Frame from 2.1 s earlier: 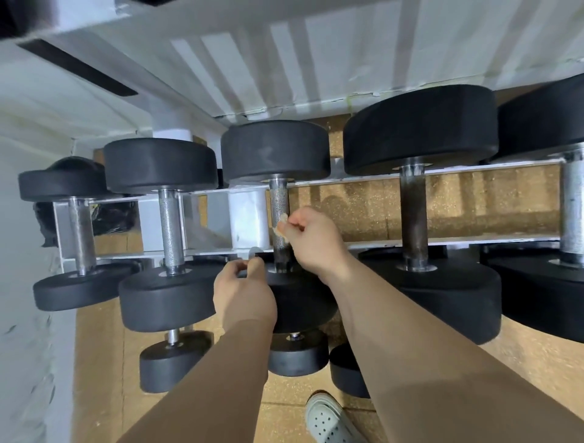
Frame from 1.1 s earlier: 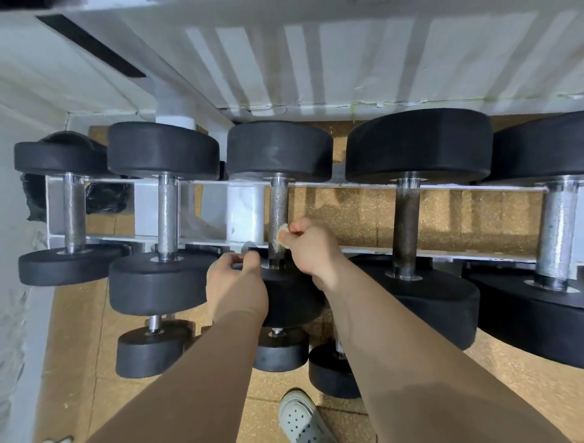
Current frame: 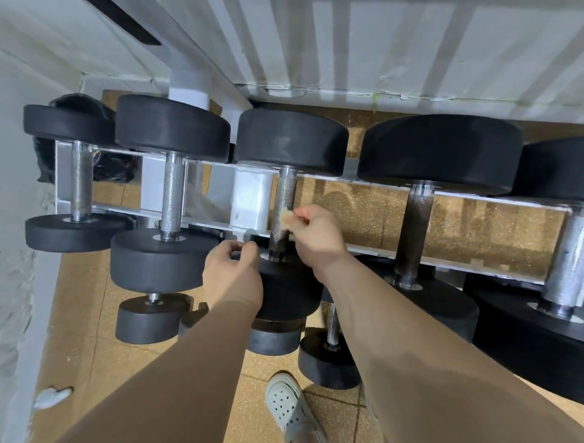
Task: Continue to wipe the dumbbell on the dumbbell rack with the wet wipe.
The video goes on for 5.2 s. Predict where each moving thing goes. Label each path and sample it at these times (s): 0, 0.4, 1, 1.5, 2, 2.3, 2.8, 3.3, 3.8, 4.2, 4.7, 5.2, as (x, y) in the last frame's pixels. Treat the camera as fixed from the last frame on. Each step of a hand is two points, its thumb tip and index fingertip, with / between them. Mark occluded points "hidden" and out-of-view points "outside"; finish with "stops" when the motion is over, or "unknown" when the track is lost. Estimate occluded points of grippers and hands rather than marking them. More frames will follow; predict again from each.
small stained wet wipe: (287, 219) (277, 216) (282, 197) (282, 200) (269, 225) (272, 198) (192, 230) (99, 243) (137, 198) (133, 203) (147, 198) (149, 196)
left hand: (247, 242)/(252, 250) (246, 244)/(251, 249) (247, 244)/(252, 252) (247, 244)/(253, 249) (246, 243)/(250, 248) (237, 240)/(246, 260) (174, 241)/(196, 232) (93, 240)/(89, 238) (125, 206)/(134, 215) (120, 204)/(119, 221) (146, 209)/(143, 201) (141, 201)/(139, 203)
right hand: (291, 214)/(288, 217) (279, 212)/(284, 210) (281, 184)/(296, 211) (284, 205)/(283, 203) (279, 230)/(280, 245) (284, 204)/(279, 205) (190, 222)/(189, 223) (99, 226)/(94, 232) (147, 181)/(144, 179) (135, 210)/(134, 192) (151, 195)/(152, 192) (159, 197)/(144, 194)

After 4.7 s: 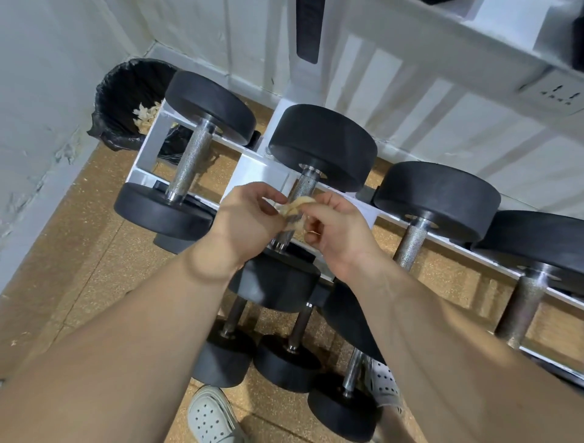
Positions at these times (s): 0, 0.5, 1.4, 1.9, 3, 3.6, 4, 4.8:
small stained wet wipe: (295, 208) (299, 207) (277, 210) (286, 201) (294, 187) (277, 229) (281, 213) (288, 186)
left hand: (285, 218)/(285, 209) (286, 210)/(286, 211) (261, 211)/(270, 180) (251, 225)/(253, 217) (251, 228)/(254, 224) (251, 229)/(256, 229) (250, 229)/(256, 229) (248, 228)/(251, 227)
right hand: (300, 207)/(311, 206) (301, 211)/(301, 205) (283, 210)/(278, 202) (291, 209)/(289, 208) (302, 189)/(291, 180) (284, 231)/(275, 226) (286, 214)/(278, 211) (298, 180)/(293, 182)

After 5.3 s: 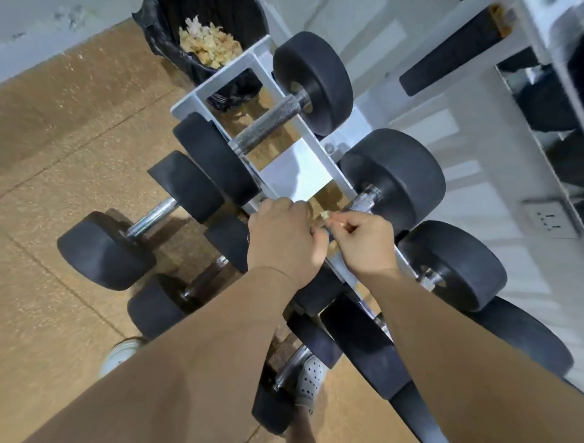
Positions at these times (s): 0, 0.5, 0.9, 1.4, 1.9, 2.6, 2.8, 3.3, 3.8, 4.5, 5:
small stained wet wipe: (325, 216) (352, 196) (343, 200) (323, 232) (345, 216) (342, 232) (361, 216) (372, 203) (352, 225) (340, 219) (329, 222)
left hand: (314, 223)/(301, 218) (313, 226)/(302, 222) (309, 227)/(299, 230) (312, 225)/(301, 227) (311, 225)/(304, 229) (305, 227)/(308, 222) (305, 227)/(303, 221) (305, 226)/(303, 221) (305, 227)/(305, 222) (318, 226)/(309, 222) (314, 222)/(308, 230)
right hand: (329, 219)/(325, 217) (363, 193)/(354, 192) (354, 204)/(351, 207) (334, 235)/(321, 230) (343, 216)/(348, 218) (347, 230)/(344, 235) (365, 215)/(362, 219) (373, 204)/(372, 209) (352, 229)/(352, 234) (344, 217)/(346, 236) (335, 226)/(330, 225)

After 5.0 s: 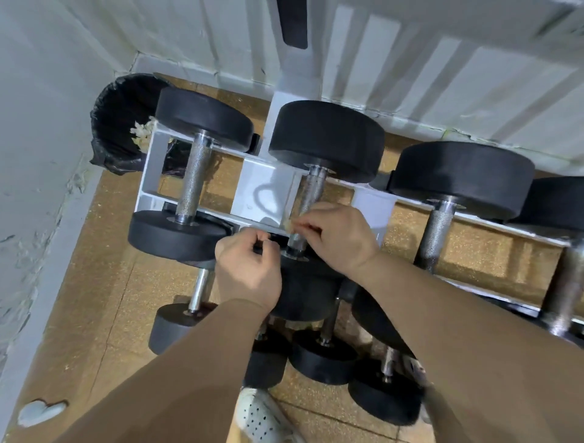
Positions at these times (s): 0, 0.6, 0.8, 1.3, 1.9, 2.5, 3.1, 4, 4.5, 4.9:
small stained wet wipe: (288, 225) (297, 193) (286, 227) (286, 230) (303, 185) (267, 226) (185, 195) (185, 165) (176, 169) (183, 174)
left hand: (265, 238)/(273, 245) (264, 241)/(274, 240) (264, 242)/(272, 242) (264, 240)/(272, 237) (264, 242)/(275, 231) (256, 233)/(263, 227) (156, 201)/(156, 211) (163, 197)/(162, 204) (150, 202)/(151, 212) (144, 204)/(145, 214)
right hand: (295, 225)/(293, 226) (310, 195)/(305, 195) (293, 223)/(289, 227) (296, 226)/(289, 225) (317, 188)/(310, 181) (283, 224)/(275, 226) (183, 191)/(188, 195) (185, 160)/(186, 159) (181, 169)/(181, 164) (187, 175)/(189, 174)

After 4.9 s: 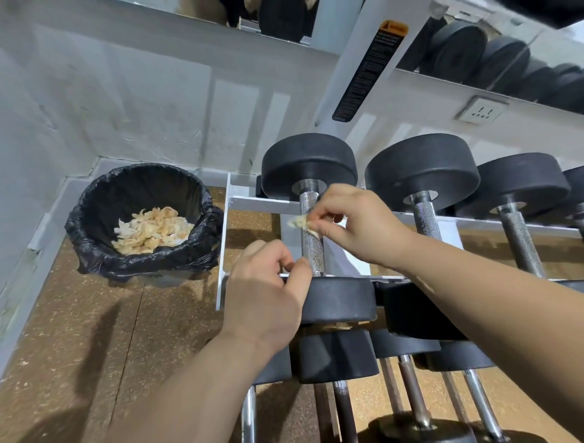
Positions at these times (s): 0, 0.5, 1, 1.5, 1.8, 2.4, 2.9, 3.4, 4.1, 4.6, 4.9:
small stained wet wipe: (304, 225) (304, 224) (310, 249) (303, 234) (298, 223) (300, 213) (301, 203) (308, 215) (302, 198) (308, 206) (306, 218)
left hand: (301, 258)/(287, 278) (301, 260)/(287, 280) (300, 261)/(286, 281) (296, 258)/(287, 280) (299, 258)/(291, 279) (302, 258)/(291, 279) (303, 258)/(295, 278) (296, 260)/(288, 263) (292, 257)/(289, 267) (292, 263)/(286, 274) (289, 264)/(285, 274)
right hand: (311, 224)/(313, 223) (308, 212)/(299, 196) (313, 255)/(306, 241) (318, 243)/(299, 225) (305, 225)/(300, 220) (306, 224)/(303, 216) (304, 204)/(298, 195) (311, 222)/(305, 215) (302, 203)/(299, 203) (312, 209)/(309, 206) (311, 219)/(310, 220)

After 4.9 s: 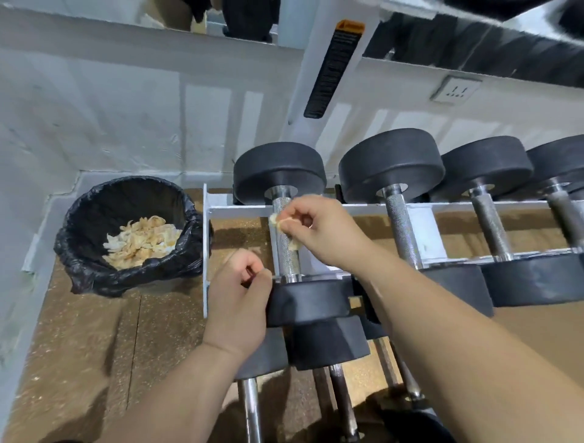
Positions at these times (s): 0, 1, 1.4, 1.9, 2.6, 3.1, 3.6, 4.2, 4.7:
small stained wet wipe: (279, 224) (285, 216) (292, 225) (285, 213) (297, 260) (287, 233) (283, 213) (270, 245) (274, 269)
left hand: (265, 271)/(262, 281) (297, 268)/(274, 265) (279, 269)/(265, 270) (284, 274)/(270, 272) (283, 272)/(270, 275) (300, 268)/(276, 270) (262, 265)/(263, 265) (269, 258)/(263, 269) (253, 259)/(254, 272)
right hand: (284, 224)/(284, 225) (286, 207)/(290, 209) (294, 223)/(297, 224) (295, 208)/(293, 205) (297, 260)/(302, 261) (287, 225)/(290, 227) (283, 214)/(275, 202) (265, 245)/(267, 240) (273, 265)/(271, 265)

